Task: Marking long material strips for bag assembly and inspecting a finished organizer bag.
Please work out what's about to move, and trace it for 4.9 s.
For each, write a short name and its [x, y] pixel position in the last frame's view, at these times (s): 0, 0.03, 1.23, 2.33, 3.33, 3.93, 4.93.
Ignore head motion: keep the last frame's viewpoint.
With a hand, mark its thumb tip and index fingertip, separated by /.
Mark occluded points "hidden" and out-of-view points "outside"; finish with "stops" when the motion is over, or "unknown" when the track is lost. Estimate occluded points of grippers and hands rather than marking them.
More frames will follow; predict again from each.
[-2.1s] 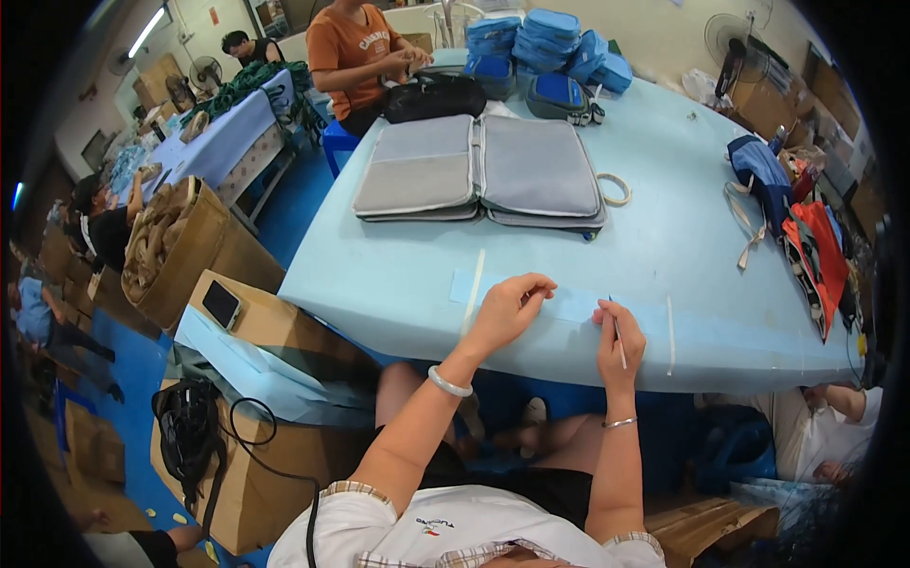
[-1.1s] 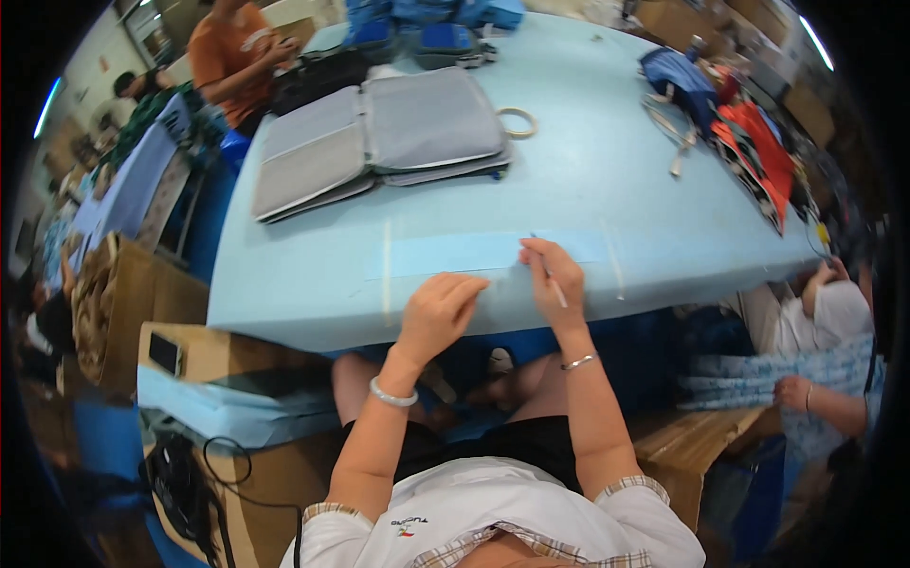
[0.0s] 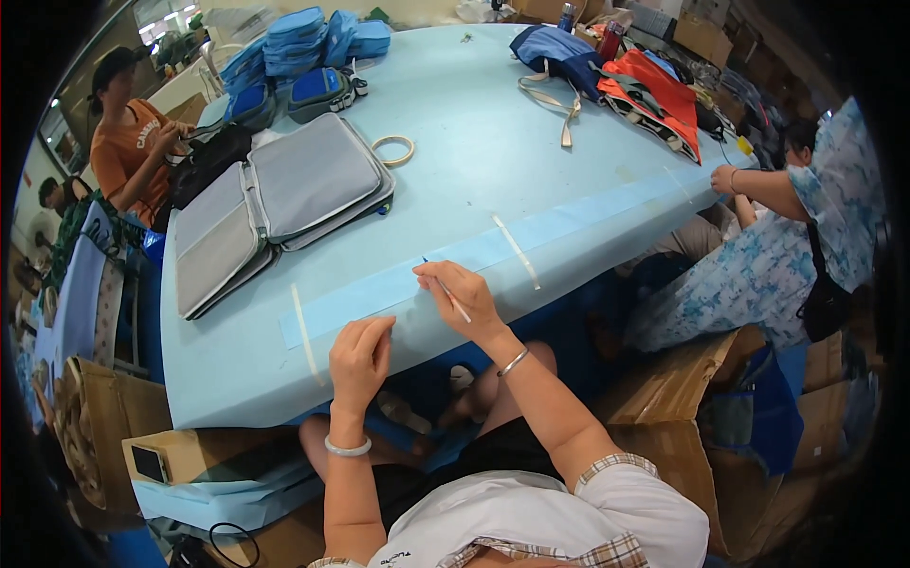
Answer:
thin pen refill with blue tip: [449, 294] [449, 294] [517, 241] [527, 245] [469, 315] hidden [463, 323]
right hand: [427, 276]/[420, 270] [427, 276]/[420, 270] [511, 214]/[505, 215] [519, 228]/[513, 228] [450, 298]/[436, 287] [443, 306]/[430, 299] [446, 299]/[435, 297]

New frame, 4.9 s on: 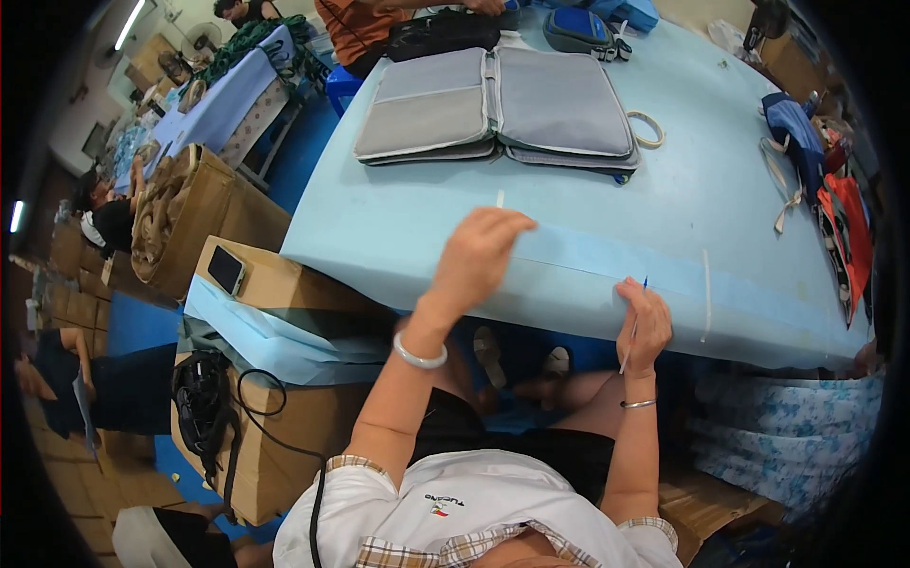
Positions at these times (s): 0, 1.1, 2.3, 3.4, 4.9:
thin pen refill with blue tip: [634, 327] [634, 324] [634, 324] [632, 325] [598, 335]
left hand: [510, 239]/[527, 224] [459, 246]/[490, 243] [462, 226]/[492, 211] [459, 212]/[497, 209] [537, 258]/[550, 250]
right hand: [633, 296]/[627, 287] [633, 293]/[626, 286] [635, 293]/[629, 283] [632, 295]/[625, 285] [593, 308]/[592, 296]

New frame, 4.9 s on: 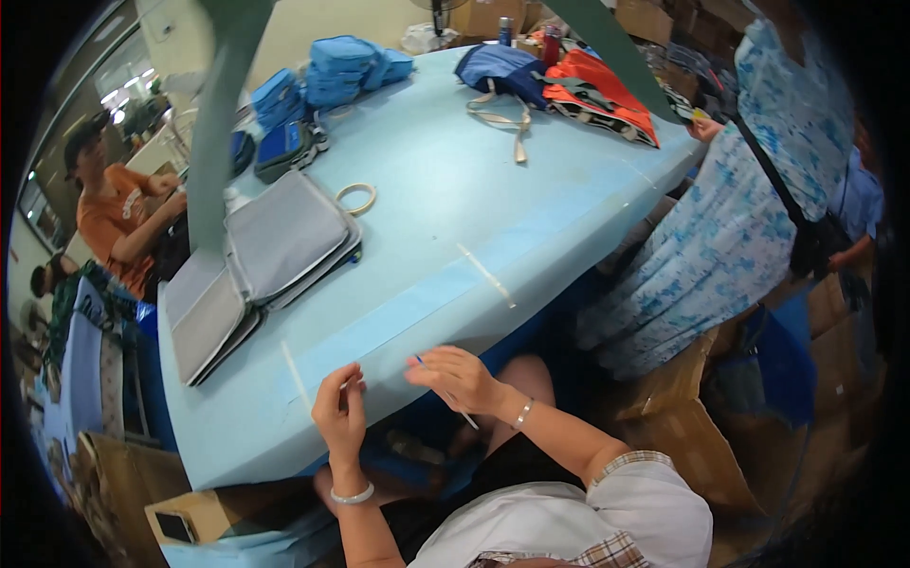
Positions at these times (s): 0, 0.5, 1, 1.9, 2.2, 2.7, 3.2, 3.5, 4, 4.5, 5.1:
thin pen refill with blue tip: [448, 395] [478, 478] [494, 495] [493, 490] [488, 496] [478, 496] [473, 497] [475, 499] [476, 494] [476, 493] [480, 471]
long dark green fabric strip: [590, 21] [590, 21] [590, 21] [483, 254] [458, 288] [482, 281] [502, 281] [476, 291] [437, 315] [447, 309] [480, 282]
left hand: [352, 380]/[355, 367] [328, 391]/[302, 361] [309, 299]/[240, 269] [308, 330]/[283, 327] [295, 360]/[287, 361] [268, 368]/[268, 362] [288, 408]/[292, 399] [285, 409]/[292, 400] [293, 410]/[299, 399] [292, 416]/[301, 402] [285, 417]/[294, 403]
right hand: [426, 379]/[414, 374] [459, 472]/[442, 471] [474, 493]/[459, 495] [474, 488]/[458, 488] [470, 494]/[454, 495] [461, 494]/[445, 494] [458, 497]/[443, 496] [457, 498]/[442, 496] [456, 492]/[441, 492] [457, 492]/[443, 491] [462, 467]/[445, 465]

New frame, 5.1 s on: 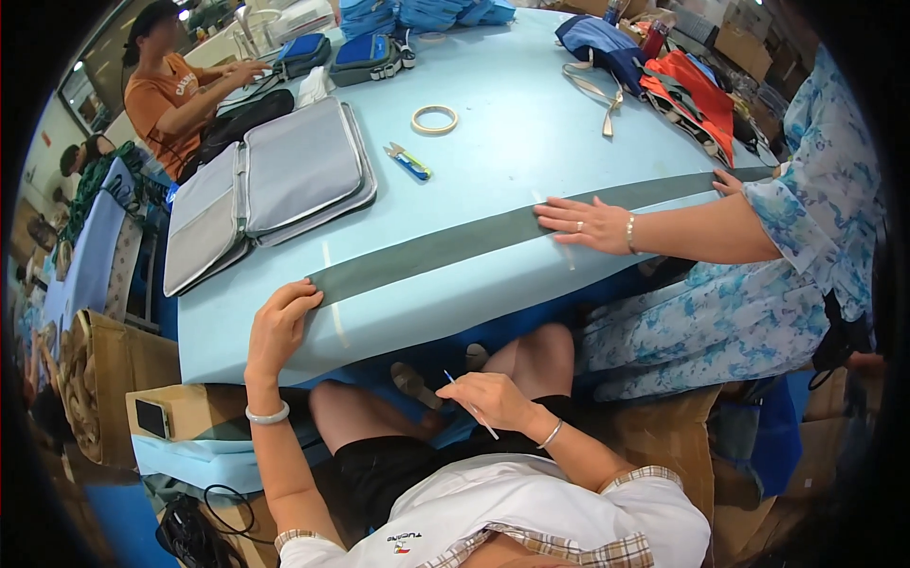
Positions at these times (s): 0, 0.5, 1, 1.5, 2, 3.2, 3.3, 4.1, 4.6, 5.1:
thin pen refill with blue tip: [472, 406] [486, 368] [480, 262] [605, 299] [599, 197] [564, 188] stops
long dark green fabric strip: [529, 223] [515, 225] [517, 223] [560, 211] stops
left hand: [304, 308]/[317, 296] [301, 306]/[314, 295] [302, 297]/[316, 287] [550, 231]/[552, 196] [541, 245]/[541, 221] unknown
right hand: [457, 398]/[443, 391] [469, 354]/[457, 344] [481, 256]/[469, 241] [579, 278]/[573, 265] [578, 200]/[571, 198] [546, 198]/[550, 195] [546, 198]/[550, 196] [546, 197]/[549, 196] [548, 199]/[553, 198] [551, 207]/[557, 204]

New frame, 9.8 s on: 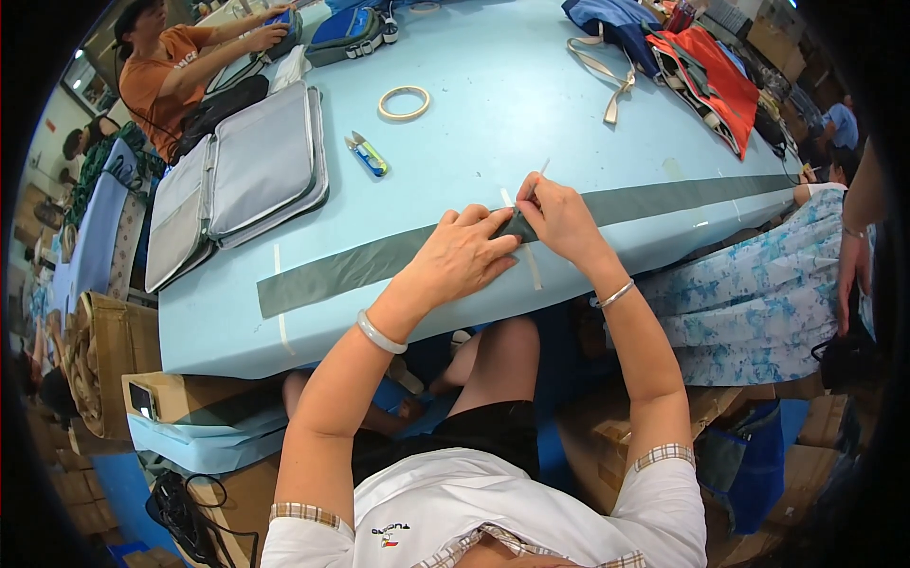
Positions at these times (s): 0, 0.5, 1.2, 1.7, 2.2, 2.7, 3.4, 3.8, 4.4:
right hand: [524, 202]/[530, 199] [524, 211]/[530, 209] [520, 202]/[526, 199] [529, 208]/[536, 204] [525, 209]/[531, 206] [528, 214]/[535, 211] stops

